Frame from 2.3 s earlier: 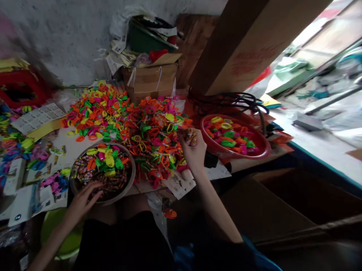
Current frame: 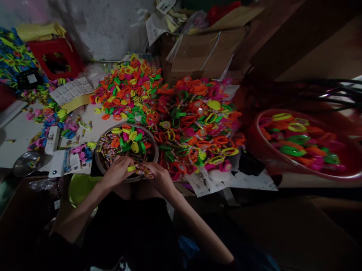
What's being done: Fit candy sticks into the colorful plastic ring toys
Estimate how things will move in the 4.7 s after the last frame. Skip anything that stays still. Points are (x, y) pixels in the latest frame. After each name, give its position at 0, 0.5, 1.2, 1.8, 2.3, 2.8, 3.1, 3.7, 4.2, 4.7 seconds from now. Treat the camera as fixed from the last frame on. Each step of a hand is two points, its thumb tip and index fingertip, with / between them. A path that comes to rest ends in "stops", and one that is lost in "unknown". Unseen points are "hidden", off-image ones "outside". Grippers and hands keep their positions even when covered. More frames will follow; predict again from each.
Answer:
bunch of candy sticks: (146, 172) (144, 179) (144, 179) (183, 143) (144, 175) (144, 171) (144, 169) (148, 169) (146, 174) (148, 180)
green plastic ring toy: hidden hidden hidden (122, 168) (122, 168) (122, 168) (122, 168) (123, 166) (127, 175) (127, 175)
left hand: (135, 169)/(132, 167) (132, 171)/(132, 170) (137, 182)/(136, 175) (129, 170)/(130, 158) (140, 185)/(143, 169) (141, 192)/(144, 175) (126, 176)/(126, 163) (121, 171)/(120, 169) (134, 178)/(131, 173) (136, 180)/(127, 175)
right hand: (145, 171)/(140, 167) (142, 179)/(138, 174) (144, 183)/(143, 183) (173, 144)/(178, 145) (134, 180)/(136, 180) unknown

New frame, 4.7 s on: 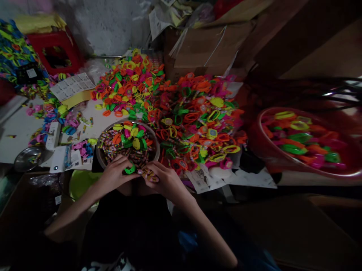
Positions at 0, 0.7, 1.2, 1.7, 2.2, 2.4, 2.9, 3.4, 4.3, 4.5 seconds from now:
bunch of candy sticks: (150, 175) (151, 174) (151, 175) (156, 173) (218, 132) (197, 146) (158, 155) (158, 158) (152, 172) (150, 176)
green plastic ring toy: (130, 169) (135, 173) (133, 179) (140, 176) hidden hidden hidden hidden hidden hidden
yellow plastic ring toy: (136, 143) (136, 143) (136, 143) (136, 143) (136, 143) (138, 142) (149, 150) (143, 160) (141, 169) hidden
left hand: (138, 175)/(129, 171) (138, 175)/(134, 171) (139, 178)/(133, 176) (143, 181)/(139, 168) (141, 147)/(133, 138) (141, 148)/(140, 142) (147, 156)/(148, 147) (147, 164)/(144, 159) (141, 168)/(141, 166) (142, 171)/(140, 170)
right hand: (148, 176)/(145, 173) (146, 176)/(149, 177) (143, 180)/(144, 178) (150, 178)/(149, 174) (207, 129)/(211, 126) (185, 144)/(188, 143) (149, 158)/(150, 151) (150, 163)/(151, 156) (150, 173)/(152, 175) (149, 178)/(149, 178)

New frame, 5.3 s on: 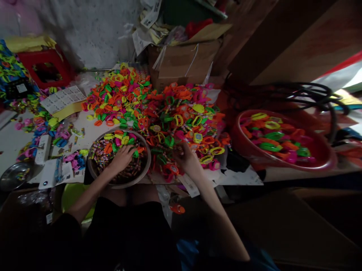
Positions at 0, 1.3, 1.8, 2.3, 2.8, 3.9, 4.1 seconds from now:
bunch of candy sticks: (179, 150) (148, 174) (150, 173) (145, 181) (178, 148) (156, 165) (157, 169)
green plastic ring toy: (135, 154) hidden hidden hidden (161, 139) (160, 127) hidden
orange plastic ring toy: (140, 150) (140, 150) (140, 150) (140, 150) (140, 150) (139, 165) (136, 169)
left hand: (132, 156)/(136, 150) (136, 168)/(136, 164) (137, 169)/(136, 166) (136, 175)/(137, 174) (130, 170)/(131, 161) (143, 169)/(141, 164) (140, 172)/(140, 168)
right hand: (172, 152)/(174, 148) (145, 175)/(143, 173) (145, 174)/(144, 173) (146, 184)/(145, 183) (172, 152)/(171, 152) (148, 168)/(146, 163) (145, 173)/(144, 168)

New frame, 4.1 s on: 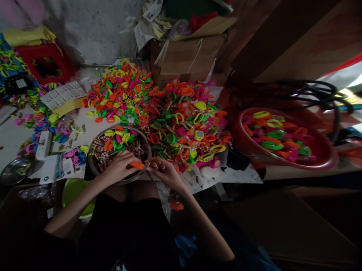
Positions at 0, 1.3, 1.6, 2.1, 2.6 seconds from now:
bunch of candy sticks: (158, 166) (148, 178) (149, 178) (151, 183) (153, 177)
orange plastic ring toy: (137, 165) (130, 173) (132, 175) (136, 186) hidden
left hand: (140, 168)/(140, 164) (136, 179)/(131, 172) (136, 179)/(130, 175) (140, 187)/(131, 185) (139, 182)/(136, 178)
right hand: (146, 169)/(145, 164) (141, 182)/(140, 176) (141, 183)/(144, 181) (142, 190)/(143, 187) (143, 184)/(142, 181)

